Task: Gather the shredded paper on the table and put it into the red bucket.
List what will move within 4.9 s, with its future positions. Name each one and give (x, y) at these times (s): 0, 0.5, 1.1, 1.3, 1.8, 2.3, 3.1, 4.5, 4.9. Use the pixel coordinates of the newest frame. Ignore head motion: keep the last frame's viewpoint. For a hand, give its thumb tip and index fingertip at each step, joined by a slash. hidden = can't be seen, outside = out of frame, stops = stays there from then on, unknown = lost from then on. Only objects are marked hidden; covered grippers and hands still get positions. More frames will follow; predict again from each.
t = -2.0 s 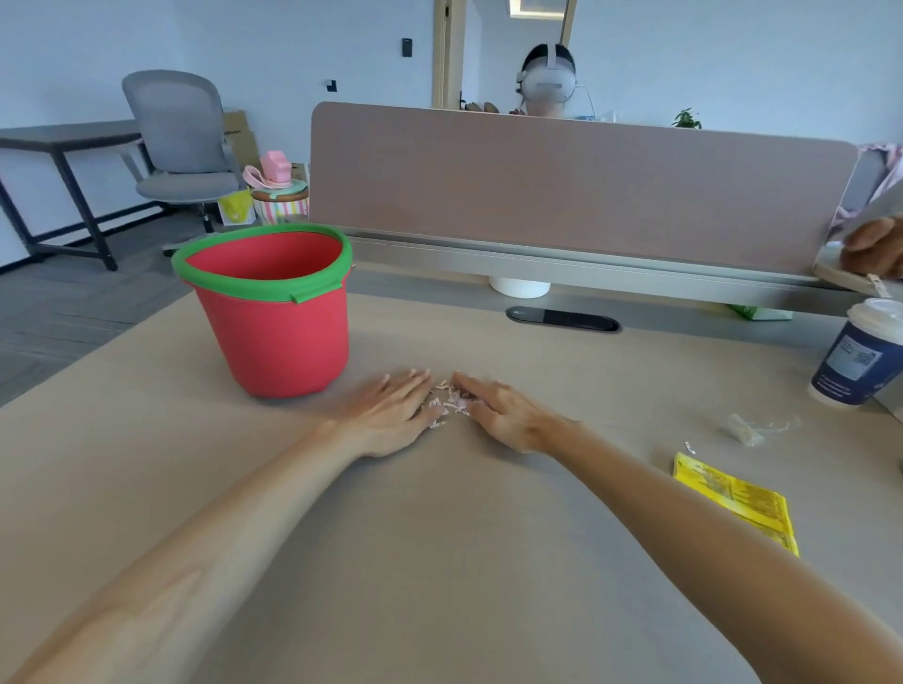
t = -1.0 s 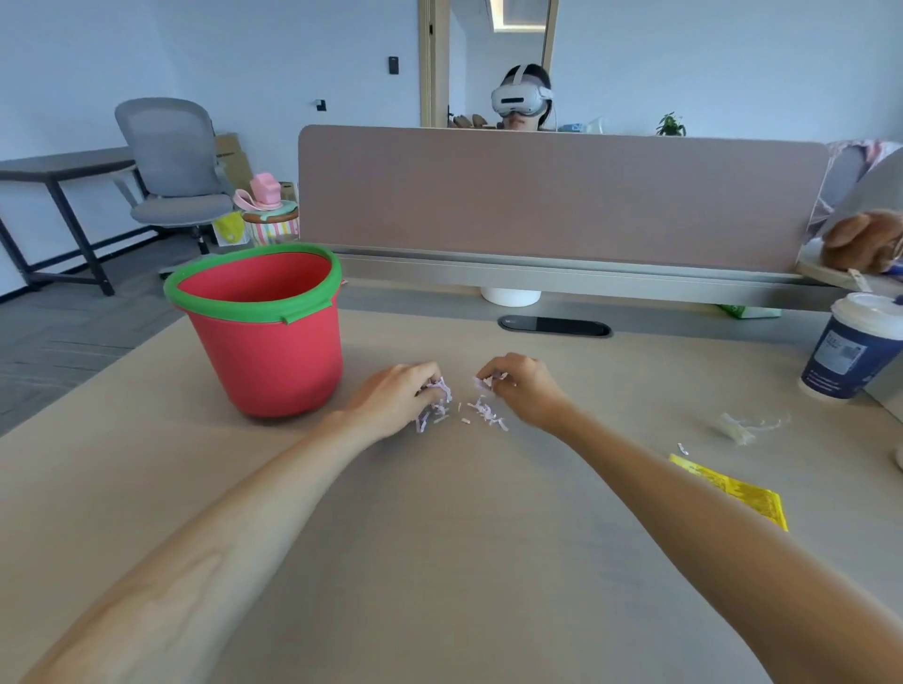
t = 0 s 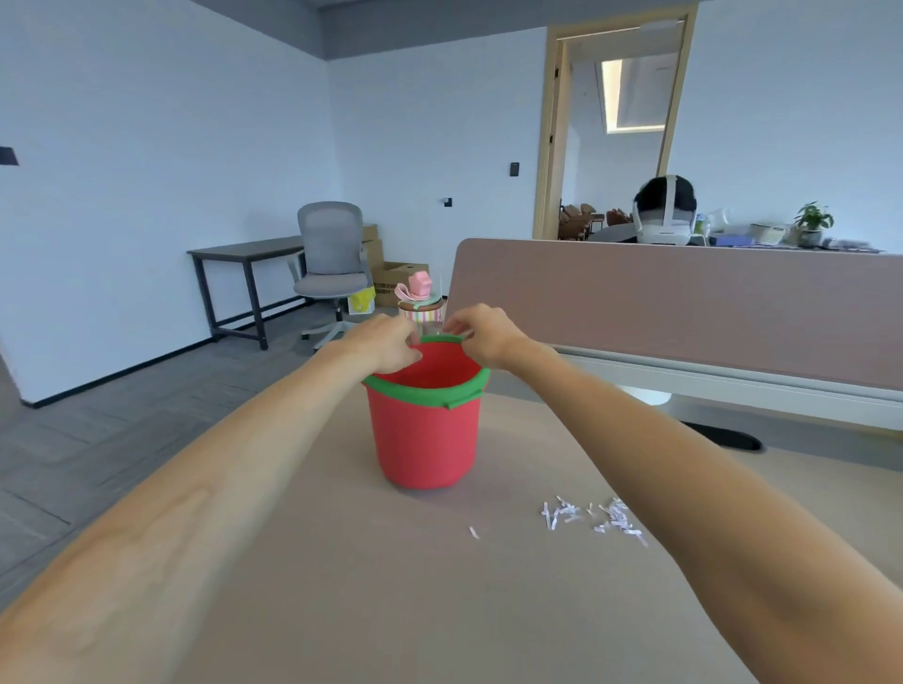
white shredded paper: (593, 518) (593, 518) (562, 514) (578, 509) (560, 510) (577, 511) (590, 515) stops
left hand: (421, 353)/(416, 342) (517, 367)/(521, 357) (527, 527)/(509, 486) (569, 513)/(550, 476) (536, 515)/(531, 482) (568, 523)/(553, 482) (573, 442)/(566, 450) (593, 425)/(602, 422) (568, 526)/(555, 500)
right hand: (478, 340)/(448, 333) (559, 377)/(549, 366) (590, 531)/(591, 498) (588, 521)/(587, 480) (594, 513)/(593, 482) (610, 535)/(609, 491) (615, 431)/(605, 429) (655, 449)/(648, 436) (640, 548)/(646, 507)

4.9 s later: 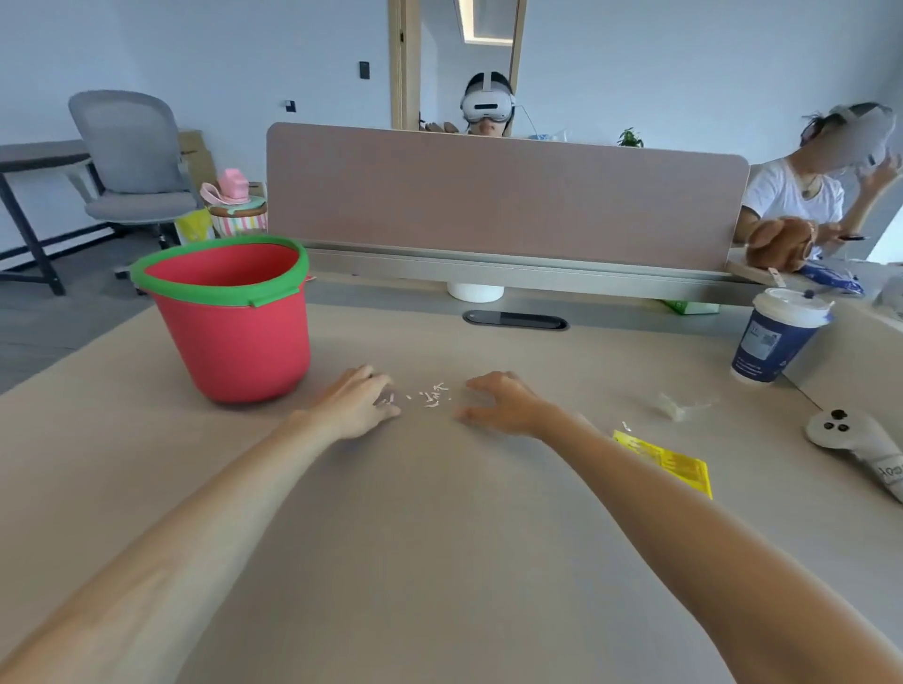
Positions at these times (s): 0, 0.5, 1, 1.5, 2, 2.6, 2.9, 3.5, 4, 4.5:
white shredded paper: (429, 395) (423, 398) (412, 401) (410, 401) (410, 401) (422, 402) (402, 395) (360, 282) (401, 395) (401, 395)
left hand: (400, 409)/(390, 391) (401, 396)/(394, 384) (389, 401)/(394, 376) (377, 401)/(385, 377) (394, 402)/(395, 389) (421, 396)/(410, 398) (392, 373)/(387, 379) (352, 270)/(342, 279) (203, 247)/(231, 250) (374, 297)/(388, 299)
right hand: (460, 414)/(468, 382) (444, 394)/(448, 363) (439, 406)/(439, 377) (434, 411)/(432, 388) (424, 403)/(423, 391) (454, 385)/(451, 369) (421, 405)/(415, 399) (383, 268)/(380, 276) (257, 238)/(243, 230) (423, 330)/(417, 324)

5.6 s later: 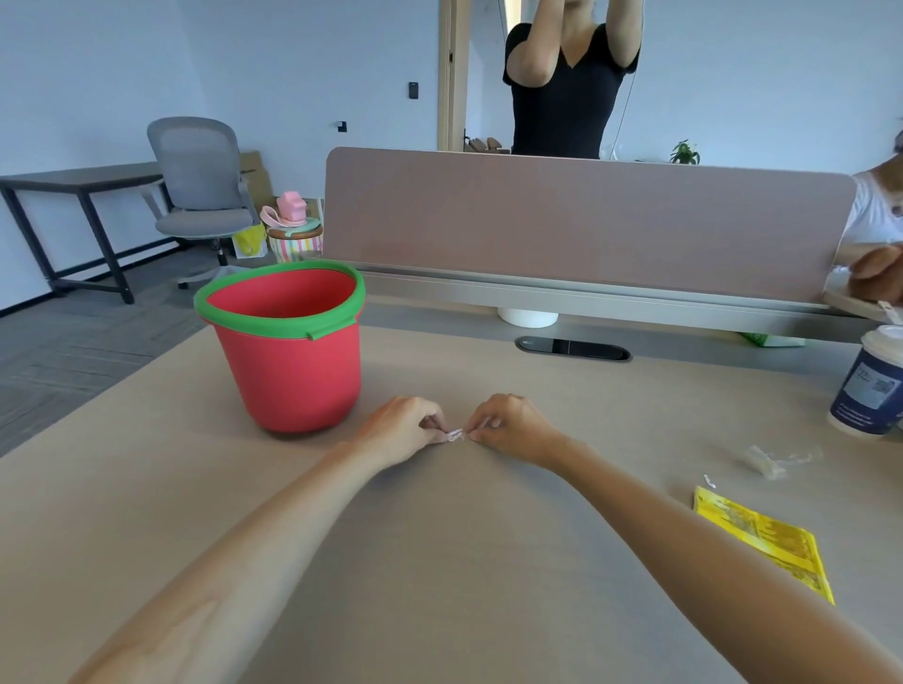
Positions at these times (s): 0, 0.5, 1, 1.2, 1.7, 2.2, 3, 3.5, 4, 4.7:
left hand: (449, 435)/(443, 433) (437, 435)/(439, 435) (436, 438)/(433, 436) (442, 440)/(431, 432) (442, 429)/(437, 428) (450, 437)/(443, 437) (442, 420)/(447, 425) (417, 410)/(432, 417) (426, 423)/(427, 428) (266, 250)/(279, 268)
right hand: (475, 434)/(471, 433) (470, 436)/(465, 422) (470, 437)/(455, 432) (462, 440)/(454, 431) (459, 438)/(462, 438) (478, 433)/(478, 430) (488, 413)/(484, 417) (486, 389)/(484, 396) (496, 399)/(494, 407) (344, 250)/(342, 256)

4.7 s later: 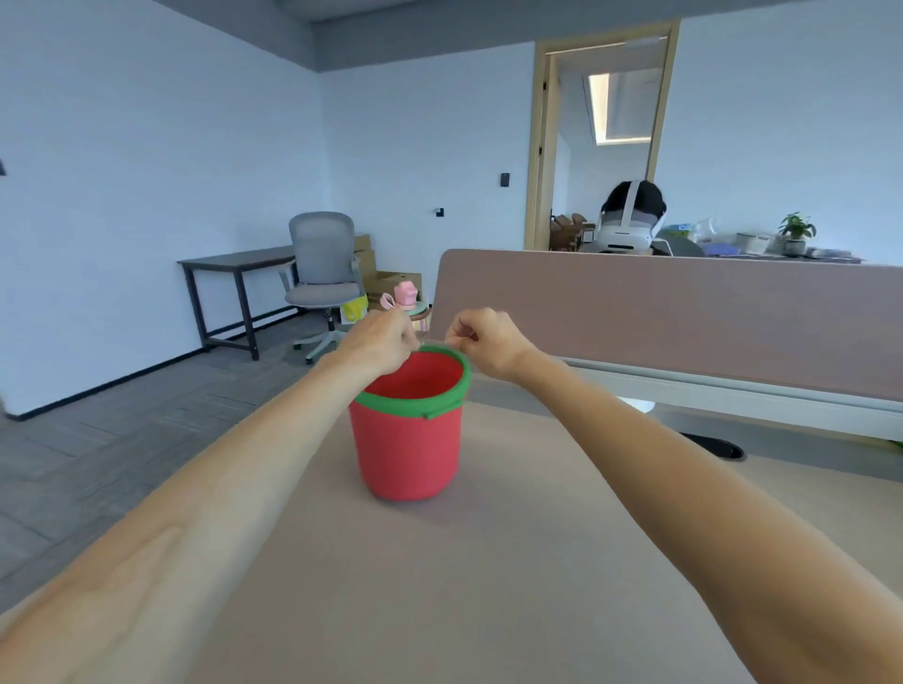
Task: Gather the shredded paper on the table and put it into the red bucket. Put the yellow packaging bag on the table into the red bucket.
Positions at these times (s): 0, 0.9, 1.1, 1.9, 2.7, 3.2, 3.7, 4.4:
yellow packaging bag: outside outside outside outside outside outside outside (759, 452)
left hand: (397, 341)/(404, 355) (575, 397)/(577, 394) (728, 520)/(713, 483) (836, 649)/(837, 608) (807, 612)/(799, 614) (771, 555)/(772, 557) (797, 595)/(795, 589) (686, 455)/(686, 458)
right hand: (458, 342)/(455, 347) (617, 434)/(612, 411) (775, 551)/(765, 488) outside/(891, 625) outside outside outside (775, 456)/(787, 466)

